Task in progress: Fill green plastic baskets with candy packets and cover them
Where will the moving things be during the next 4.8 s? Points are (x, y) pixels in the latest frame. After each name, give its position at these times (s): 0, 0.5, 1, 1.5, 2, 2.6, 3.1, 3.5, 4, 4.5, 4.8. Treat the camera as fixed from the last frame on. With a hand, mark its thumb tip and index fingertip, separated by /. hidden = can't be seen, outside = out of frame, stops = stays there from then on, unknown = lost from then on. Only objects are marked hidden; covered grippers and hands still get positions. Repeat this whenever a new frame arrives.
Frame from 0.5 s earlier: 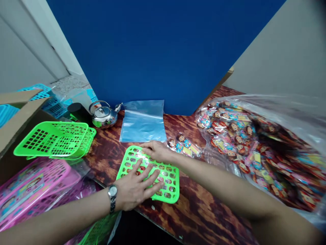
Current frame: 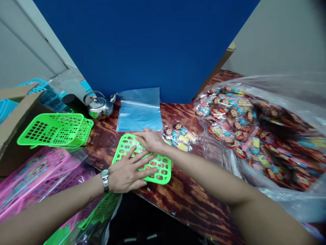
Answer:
left hand: (145, 184)/(158, 171) (147, 174)/(145, 141) (147, 173)/(146, 142) (149, 175)/(149, 143) unknown
right hand: (136, 136)/(132, 133) (138, 136)/(136, 132) (148, 137)/(146, 137) (147, 140)/(146, 140) (165, 134)/(159, 126) (157, 144)/(155, 140) (151, 187)/(150, 153) (151, 181)/(145, 159) (129, 155)/(131, 135) (128, 157)/(131, 136) (127, 158)/(131, 137)

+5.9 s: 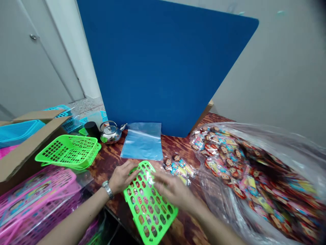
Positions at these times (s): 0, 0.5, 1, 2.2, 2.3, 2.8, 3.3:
green lidded basket of packets: (149, 201) (158, 195) (161, 194) stops
clear plastic bag: (143, 142) (143, 142) (142, 143) (142, 146) (142, 148) (137, 151) (148, 144)
left hand: (137, 170)/(139, 164) (157, 169)/(158, 168) (160, 169)/(163, 168) (147, 148)/(139, 153) (148, 152)/(138, 153) (134, 134)/(129, 143) (145, 134)/(140, 137)
right hand: (153, 184)/(147, 174) (152, 154)/(153, 151) (152, 150)/(153, 151) (154, 146)/(155, 143) (151, 151)/(149, 144) (149, 167)/(144, 165) (154, 152)/(149, 144)

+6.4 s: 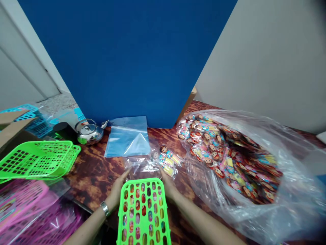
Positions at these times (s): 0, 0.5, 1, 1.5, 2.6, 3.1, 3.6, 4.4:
green lidded basket of packets: (143, 214) (142, 218) (139, 220) (139, 219) (139, 217) (138, 216) (139, 216) (142, 220)
clear plastic bag: (143, 169) (138, 170) (137, 168) (138, 167) (136, 169) (135, 167) (135, 168) (137, 170)
left hand: (129, 182)/(133, 168) (125, 199)/(131, 191) (118, 193)/(123, 187) (119, 187)/(120, 179) (118, 191)/(120, 190) (117, 185)/(117, 186) (115, 191)/(118, 187) unknown
right hand: (151, 183)/(152, 164) (153, 192)/(149, 174) (160, 183)/(153, 183) (156, 177)/(154, 173) (157, 182)/(152, 182) (157, 181)/(152, 183) (157, 183)/(152, 183) (165, 191)/(161, 184)

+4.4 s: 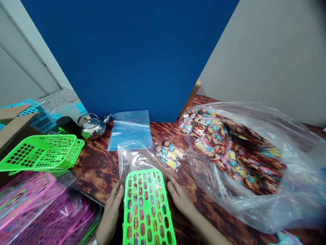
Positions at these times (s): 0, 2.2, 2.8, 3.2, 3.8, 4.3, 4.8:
green lidded basket of packets: (147, 208) (138, 210) (135, 201) (141, 194) (145, 193) (145, 194) (143, 196)
clear plastic bag: (141, 163) (138, 183) (141, 178) (141, 174) (144, 175) stops
right hand: (168, 182)/(164, 175) (164, 220)/(159, 203) (164, 199)/(157, 192) (176, 203)/(169, 197) (167, 191)/(167, 194) (174, 195)/(169, 194) (169, 198)/(163, 190)

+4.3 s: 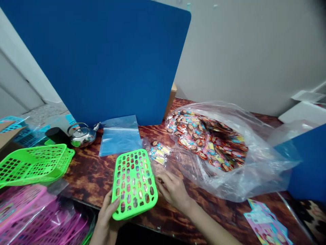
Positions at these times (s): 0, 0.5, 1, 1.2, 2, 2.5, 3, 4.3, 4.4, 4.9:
green lidded basket of packets: (134, 184) (131, 186) (131, 188) (132, 189) (138, 176) (146, 173) (146, 169) (135, 180) stops
clear plastic bag: (134, 169) (132, 169) (132, 172) (132, 172) (136, 164) (140, 162) (138, 161) (133, 168) (134, 169) (135, 174)
left hand: (122, 195)/(119, 186) (121, 198)/(116, 187) (121, 200)/(117, 188) (121, 201)/(115, 188) (120, 195)/(121, 189) (114, 192)/(119, 183) (106, 201)/(112, 196) (117, 198)/(119, 181) (117, 196)/(120, 181) (115, 194)/(123, 184)
right hand: (159, 180)/(155, 180) (155, 183)/(149, 177) (154, 182)/(149, 180) (158, 178)/(153, 179) (155, 190)/(156, 174) (159, 188)/(150, 179) (158, 186)/(150, 182) (150, 200)/(151, 178) (151, 202)/(150, 179) (148, 194)/(153, 196)

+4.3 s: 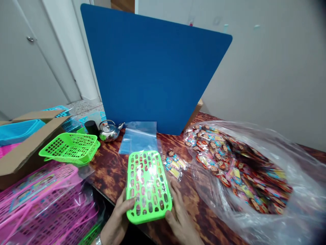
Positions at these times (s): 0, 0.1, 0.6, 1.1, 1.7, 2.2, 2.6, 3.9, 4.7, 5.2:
green lidded basket of packets: (148, 186) (150, 187) (148, 185) (145, 180) (145, 175) (144, 179) (145, 173) (142, 165) (142, 165) (144, 169)
clear plastic bag: (147, 173) (148, 174) (148, 179) (145, 178) (145, 177) (144, 181) (144, 178) (143, 169) (143, 169) (144, 174)
pink and blue label card: hidden hidden hidden hidden hidden hidden hidden outside outside (159, 237)
left hand: (135, 198)/(136, 182) (135, 196)/(137, 183) (133, 194)/(140, 186) (140, 204)/(136, 185) (137, 201)/(132, 201) (136, 202)/(126, 178) (134, 197)/(129, 181) unknown
right hand: (166, 212)/(167, 189) (166, 215)/(166, 189) (162, 205)/(167, 209) (161, 208)/(166, 185) (156, 200)/(162, 193) (151, 203)/(163, 174) (157, 194)/(160, 182) outside outside (161, 217)/(163, 200)

